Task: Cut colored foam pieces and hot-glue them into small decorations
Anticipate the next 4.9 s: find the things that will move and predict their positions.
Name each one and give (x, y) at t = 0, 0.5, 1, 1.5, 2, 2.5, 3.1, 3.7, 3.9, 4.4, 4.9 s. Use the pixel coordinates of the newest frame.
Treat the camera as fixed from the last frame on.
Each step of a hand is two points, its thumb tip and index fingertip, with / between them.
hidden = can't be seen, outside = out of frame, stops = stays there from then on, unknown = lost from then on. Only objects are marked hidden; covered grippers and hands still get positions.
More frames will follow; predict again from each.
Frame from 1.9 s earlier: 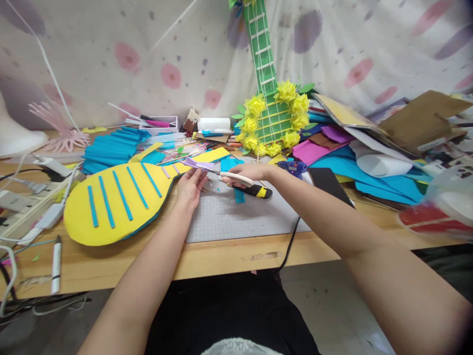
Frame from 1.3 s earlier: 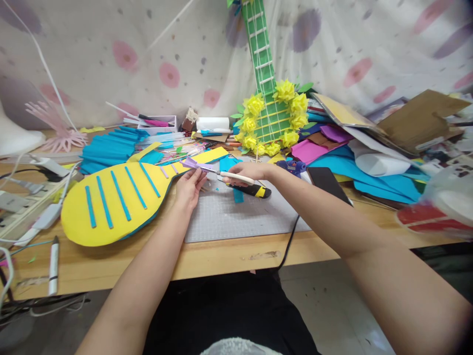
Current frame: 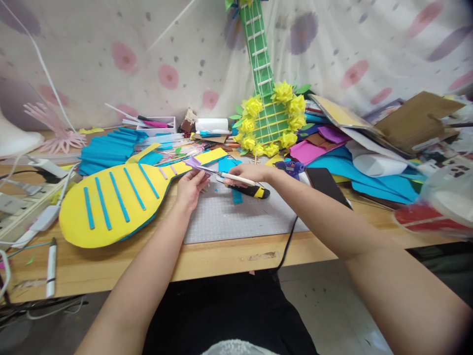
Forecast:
white-handled scissors: (222, 175) (221, 176) (222, 175) (227, 175) (229, 175) (228, 175) (226, 176) (229, 169) (223, 179) (228, 173) (234, 170)
lilac foam sheet: (195, 163) (195, 164) (196, 164) (206, 163) (212, 164) (211, 165) (211, 165) (209, 173) stops
right hand: (223, 184)/(232, 187) (221, 185)/(234, 186) (222, 186)/(234, 186) (229, 186)/(236, 187) (229, 186)/(239, 187) (225, 186)/(237, 187) (224, 186)/(239, 186) (222, 178)/(231, 176) (219, 187)/(229, 182) (225, 183)/(234, 182) (230, 179)/(239, 179)

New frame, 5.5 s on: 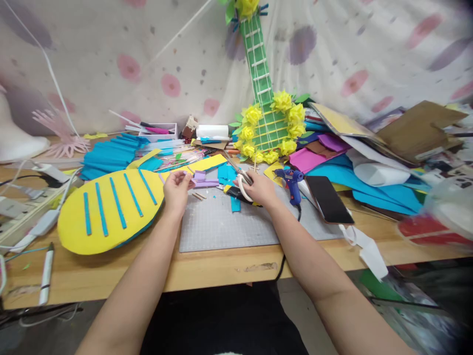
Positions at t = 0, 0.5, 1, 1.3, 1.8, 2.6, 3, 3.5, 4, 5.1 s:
white-handled scissors: (239, 174) (244, 169) (244, 168) (244, 168) (251, 169) (246, 175) (250, 177) stops
lilac foam sheet: (204, 180) (204, 180) (204, 180) (204, 180) (204, 180) (208, 179) (216, 162) (227, 173) (225, 175) (221, 184)
small lilac-wrapped stick: (189, 177) (180, 159) hidden hidden hidden hidden hidden hidden hidden hidden
left hand: (192, 172)/(185, 173) (184, 158)/(178, 155) (191, 187)/(192, 178) (194, 190)/(191, 187) (190, 184)/(187, 184) (200, 177)/(196, 178) (208, 174)/(208, 174) (199, 189)/(200, 187) (203, 192)/(202, 191) (214, 187)/(209, 186)
right hand: (235, 181)/(244, 181) (238, 178)/(246, 178) (237, 179)/(246, 179) (237, 178)/(246, 179) (250, 177)/(255, 175) (244, 175)/(249, 168) (216, 161)/(211, 159) (220, 176)/(220, 171) (221, 178)/(220, 174) (216, 188)/(216, 181)

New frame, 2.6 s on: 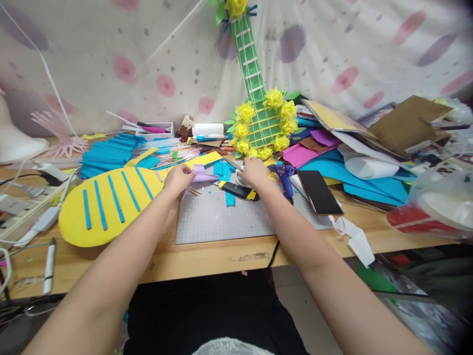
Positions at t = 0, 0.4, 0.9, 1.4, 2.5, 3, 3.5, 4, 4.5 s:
lilac foam sheet: (202, 175) (208, 157) (220, 169) (218, 171) (214, 179) (207, 186) (206, 185) (205, 186) (216, 188)
short wooden stick: hidden hidden (198, 182) (200, 186) (203, 185) (196, 181) (199, 181) (194, 176) (189, 172)
left hand: (196, 173)/(192, 174) (203, 169)/(203, 170) (194, 185)/(195, 183) (198, 188)/(198, 187) (208, 182)/(203, 182) (200, 173)/(200, 177) (202, 174)/(201, 177) (200, 176)/(195, 176) (192, 173)/(187, 172)
right hand: (239, 170)/(244, 164) (209, 157)/(205, 155) (215, 172)/(215, 168) (215, 174)/(215, 170) (210, 184)/(211, 177) (207, 181)/(205, 180) (205, 180)/(208, 182) (205, 182)/(206, 179) (228, 166)/(230, 159)

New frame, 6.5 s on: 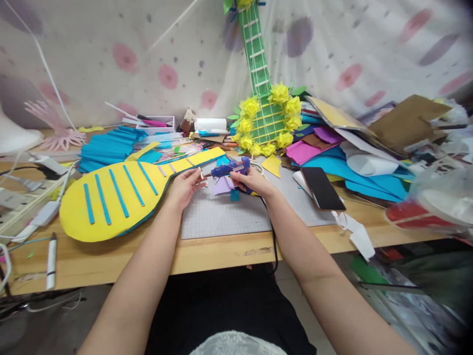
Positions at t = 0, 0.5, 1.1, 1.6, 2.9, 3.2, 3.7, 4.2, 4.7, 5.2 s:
blue hot glue gun: (234, 170) (233, 170) (234, 167) (236, 165) (233, 172) (262, 154) (284, 164) (284, 168) stops
short wooden stick: (201, 174) (202, 173) (204, 176) (206, 177) (204, 175) (196, 171) (197, 173) (205, 176) (205, 174) (234, 158)
left hand: (202, 170)/(201, 172) (203, 170)/(202, 172) (205, 172)/(205, 173) (208, 174)/(207, 175) (205, 171)/(204, 172) (196, 167)/(195, 169) (200, 168)/(197, 170) (205, 173)/(206, 173) (204, 171)/(206, 171) (212, 173)/(207, 180)
right hand: (229, 173)/(237, 182) (229, 174)/(238, 183) (229, 171)/(239, 181) (231, 169)/(241, 180) (229, 177)/(237, 185) (255, 156)/(254, 165) (274, 168)/(282, 168) (216, 178)/(219, 155) (202, 184)/(204, 160) (230, 164)/(239, 148)

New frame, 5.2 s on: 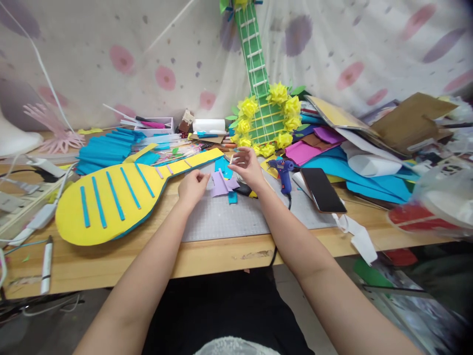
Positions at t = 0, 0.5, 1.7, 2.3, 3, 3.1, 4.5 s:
lilac foam sheet: (222, 183) (219, 183) (210, 196) (211, 195) (208, 196) (208, 195) (218, 188)
short wooden stick: (231, 160) (222, 165) (208, 183) hidden hidden hidden (209, 182)
left hand: (209, 175)/(205, 182) (216, 178)/(212, 175) (209, 185)/(211, 184) (208, 183)/(208, 182) (206, 181)/(207, 182) (206, 181)/(207, 182) (211, 183)/(213, 182)
right hand: (228, 166)/(237, 149) (218, 175)/(225, 157) (212, 186)/(199, 173) (212, 183)/(196, 170) (210, 184)/(193, 172) (211, 184)/(194, 171) (212, 182)/(209, 166)

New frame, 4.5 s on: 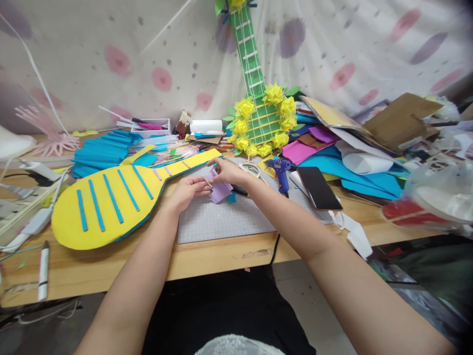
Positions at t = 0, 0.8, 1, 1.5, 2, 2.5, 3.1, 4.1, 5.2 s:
lilac foam sheet: (218, 188) (218, 188) (218, 188) (218, 186) (214, 186) (212, 184) (216, 181) (203, 172) (206, 174)
left hand: (210, 184)/(211, 183) (210, 183)/(210, 181) (211, 183)/(210, 181) (210, 181)/(210, 180) (210, 181)/(206, 179) (208, 179)/(204, 176) (211, 176)/(206, 176) (203, 172)/(199, 173) (206, 173)/(204, 173)

